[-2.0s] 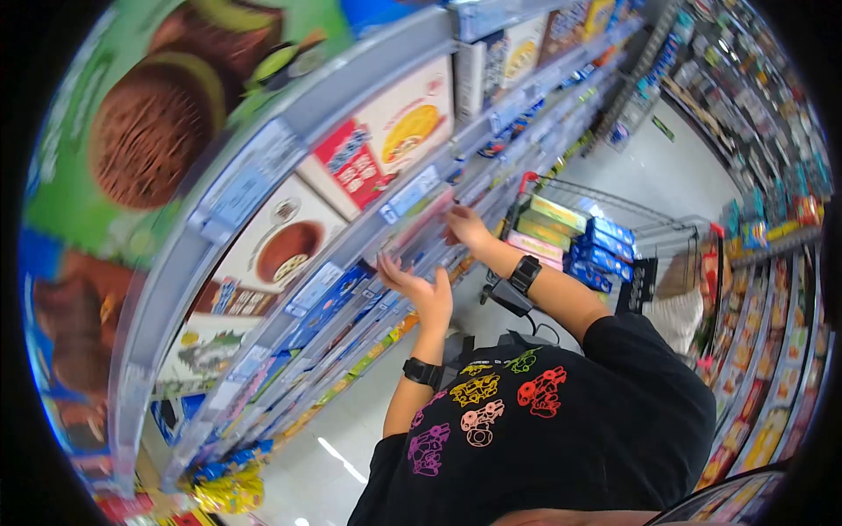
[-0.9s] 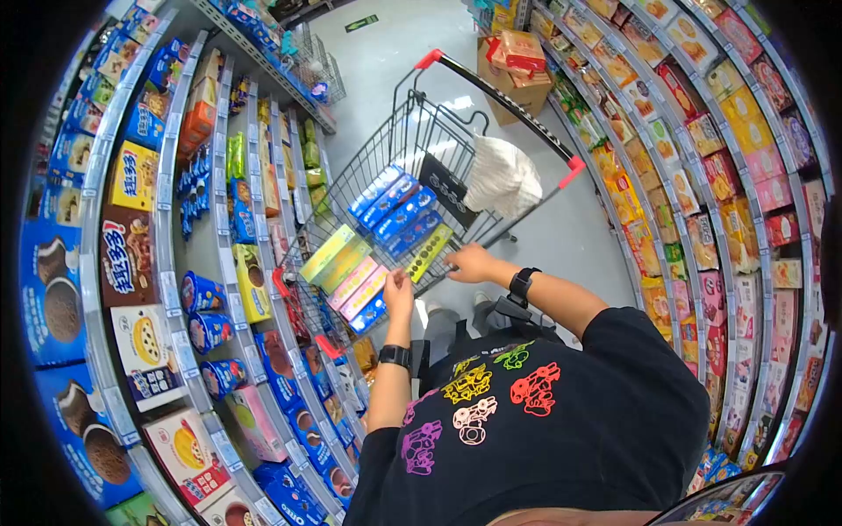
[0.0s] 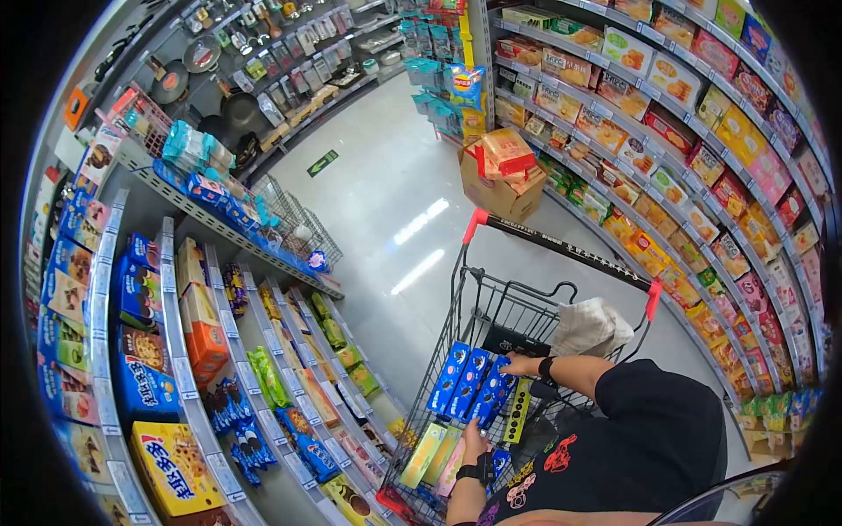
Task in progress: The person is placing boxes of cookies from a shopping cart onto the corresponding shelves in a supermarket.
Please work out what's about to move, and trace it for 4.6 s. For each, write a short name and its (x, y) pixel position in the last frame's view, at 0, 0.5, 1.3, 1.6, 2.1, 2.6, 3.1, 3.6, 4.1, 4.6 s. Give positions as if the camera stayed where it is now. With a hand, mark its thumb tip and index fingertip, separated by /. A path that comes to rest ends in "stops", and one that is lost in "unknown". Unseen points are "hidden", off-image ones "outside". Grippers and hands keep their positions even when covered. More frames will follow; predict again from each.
blue original Oreo box: (492, 391) (490, 390) (522, 403) (605, 462) hidden hidden hidden hidden hidden hidden
left hand: (476, 417)/(477, 417) (485, 420)/(483, 414) (506, 466)/(502, 450) outside unknown
right hand: (497, 372)/(508, 359) (500, 372)/(506, 358) (570, 371)/(564, 352) (667, 407)/(658, 384) (757, 474)/(748, 483) unknown

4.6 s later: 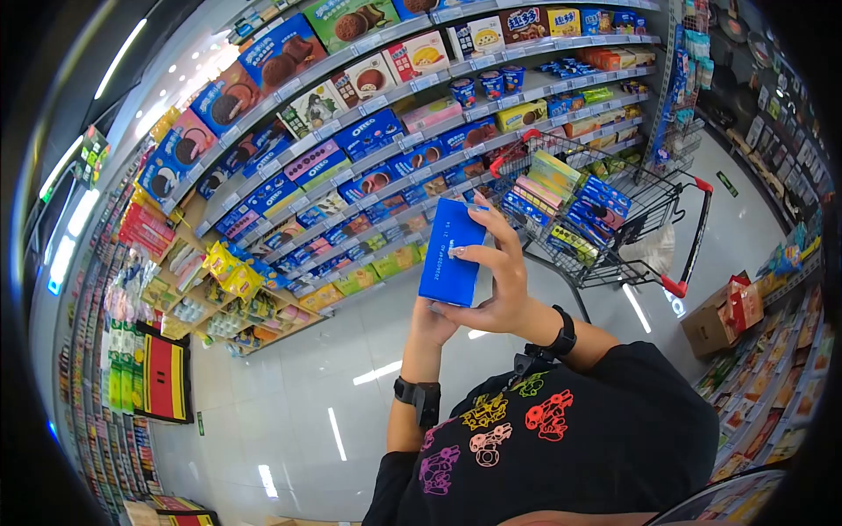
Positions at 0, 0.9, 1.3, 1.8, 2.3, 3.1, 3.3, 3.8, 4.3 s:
blue original Oreo box: (453, 252) (435, 296) (431, 295) (465, 226) (488, 182) (437, 118) stops
left hand: (429, 275)/(449, 261) (392, 319)/(414, 317) (381, 337)/(392, 334) (427, 249)/(425, 250) (456, 186)/(447, 188) (414, 132)/(401, 123) (413, 131)/(401, 125) (409, 132)/(409, 131) (412, 121)/(418, 123)
right hand: (439, 302)/(456, 253) (406, 350)/(404, 318) (445, 288)/(447, 256) (493, 197)/(499, 181) (515, 158)/(519, 152) (457, 97)/(460, 95) (455, 99)/(460, 97) (454, 98)/(457, 102) (444, 99)/(461, 103)

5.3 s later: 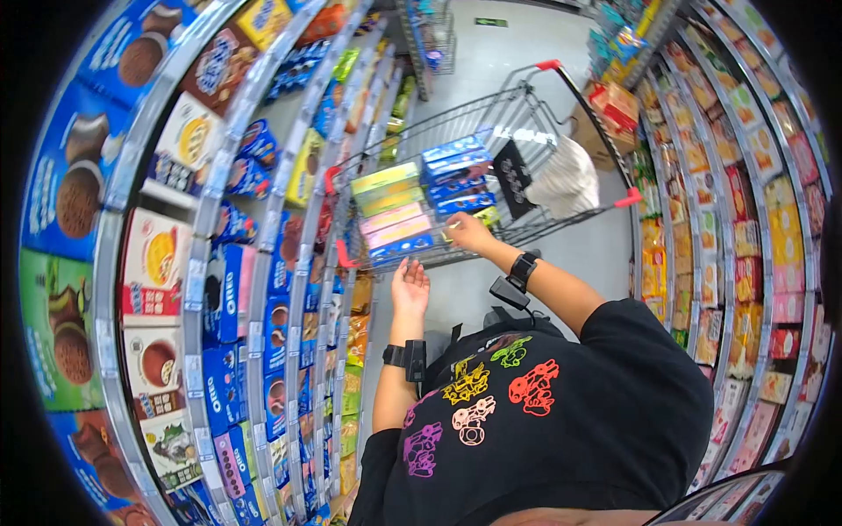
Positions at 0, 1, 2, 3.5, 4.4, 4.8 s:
blue and pink strawberry Oreo box: (458, 163) (458, 163) (461, 164) (327, 515) outside (316, 521)
left hand: (401, 266)/(403, 258) (425, 178)/(429, 181) (444, 168)/(448, 177) outside outside outside
right hand: (441, 232)/(445, 224) (488, 154)/(491, 162) (481, 149)/(490, 149) (400, 481)/(339, 429) outside outside/(305, 501)

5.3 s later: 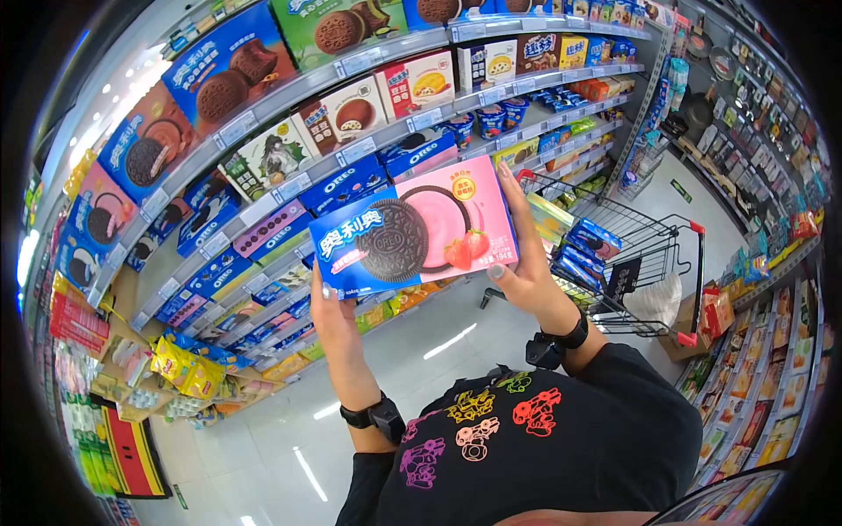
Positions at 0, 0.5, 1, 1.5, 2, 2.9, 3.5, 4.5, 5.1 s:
blue and pink strawberry Oreo box: (414, 229) (435, 220) (454, 253) (457, 263) (434, 249) (409, 234) (440, 157) (421, 157) (419, 156)
left hand: (326, 285)/(321, 256) (358, 283)/(322, 242) (412, 260)/(428, 242) (425, 261)/(452, 249) (389, 272)/(403, 260) (369, 269)/(347, 247) (421, 179)/(397, 154) (397, 160)/(380, 155) (400, 162)/(384, 161)
right hand: (484, 266)/(505, 176) (509, 256)/(544, 183) (475, 308)/(478, 220) (467, 312)/(474, 244) (442, 292)/(443, 232) (452, 218)/(456, 209) (483, 143)/(479, 139) (441, 140)/(456, 125) (436, 141)/(456, 125)

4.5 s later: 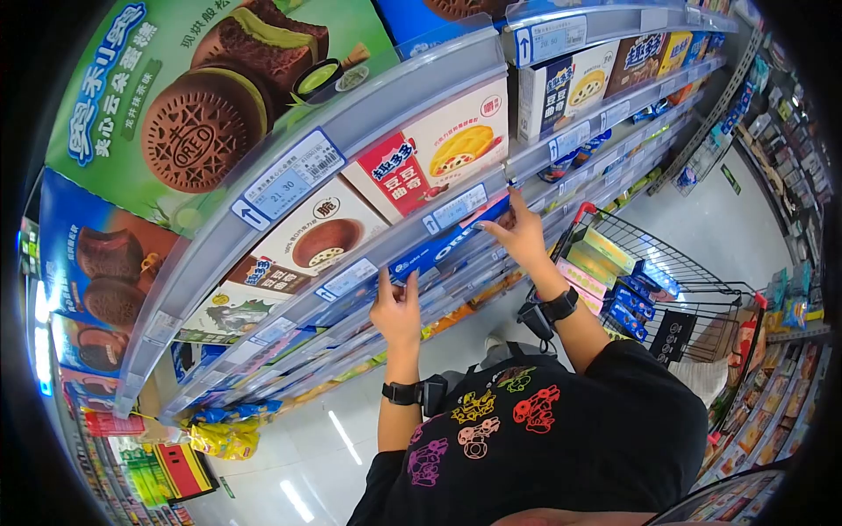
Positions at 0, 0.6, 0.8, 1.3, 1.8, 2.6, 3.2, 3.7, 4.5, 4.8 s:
blue and pink strawberry Oreo box: (450, 239) (448, 230) (444, 230) (442, 216) stops
left hand: (414, 275)/(387, 265) (419, 271)/(394, 265) (429, 302)/(380, 274) (443, 421)/(439, 398) (472, 462)/(471, 440) unknown
right hand: (482, 225)/(506, 188) (474, 218)/(505, 184) (474, 234)/(504, 198) (465, 376)/(469, 358) (516, 433)/(521, 425) (653, 428)/(656, 420) (674, 379)/(675, 368) (645, 286)/(641, 289) (636, 252)/(626, 258) (641, 255)/(633, 259)

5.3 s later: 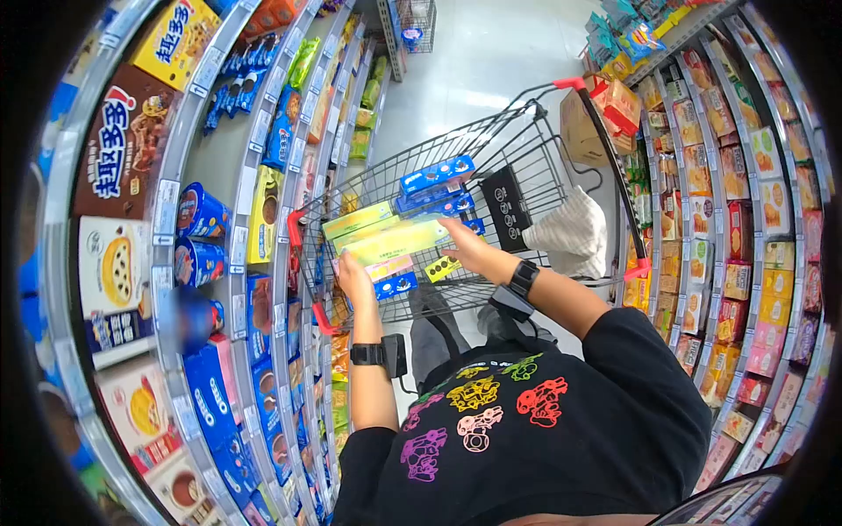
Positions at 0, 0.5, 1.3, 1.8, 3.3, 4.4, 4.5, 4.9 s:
green and yellow Oreo box: (395, 243) (482, 341) outside outside outside outside outside outside
left hand: (343, 253)/(353, 250) (517, 438)/(471, 414) outside outside outside outside outside outside
right hand: (439, 226)/(435, 220) (545, 276)/(520, 283) outside outside outside outside outside outside

